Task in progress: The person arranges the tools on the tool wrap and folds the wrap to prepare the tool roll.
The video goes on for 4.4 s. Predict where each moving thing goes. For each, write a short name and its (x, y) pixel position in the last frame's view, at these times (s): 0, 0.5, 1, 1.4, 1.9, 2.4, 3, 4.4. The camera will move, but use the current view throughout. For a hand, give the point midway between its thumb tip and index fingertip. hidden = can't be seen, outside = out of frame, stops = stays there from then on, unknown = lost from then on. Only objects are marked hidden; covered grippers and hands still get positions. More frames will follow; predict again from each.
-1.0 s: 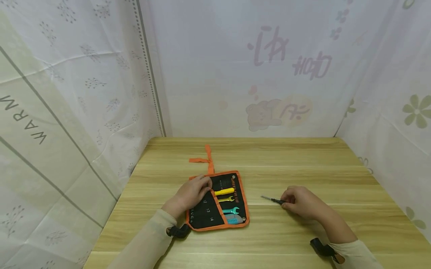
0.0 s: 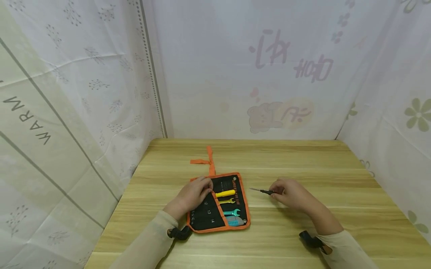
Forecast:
small black-handled screwdriver: (265, 191) (255, 186) (246, 182) (238, 180) (231, 183) (227, 186) (224, 186) (218, 188)
right hand: (266, 196) (256, 191) (246, 186) (239, 183) (231, 185) (225, 187) (223, 186) (215, 189)

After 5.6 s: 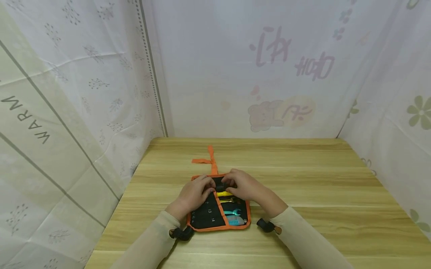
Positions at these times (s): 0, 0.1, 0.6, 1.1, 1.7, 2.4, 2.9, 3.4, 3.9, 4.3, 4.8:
black tool wrap with orange trim and ties: (220, 204) (219, 204) (219, 203) (219, 204) (227, 204) (238, 200) stops
left hand: (209, 190) (209, 190) (207, 193) (204, 204) (208, 209) (218, 205) (220, 204) (221, 204) (221, 207) (218, 218) (216, 219)
right hand: (218, 188) (220, 188) (222, 196) (229, 204) (240, 207) unknown

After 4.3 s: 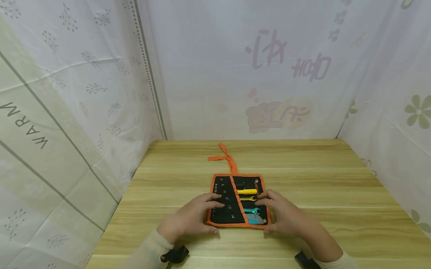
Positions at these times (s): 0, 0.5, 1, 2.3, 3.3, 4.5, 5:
left hand: (216, 220) (214, 221) (214, 214) (215, 216) (215, 207) stops
right hand: (254, 220) (255, 226) (255, 217) (254, 220) (253, 207) (253, 204) (255, 203)

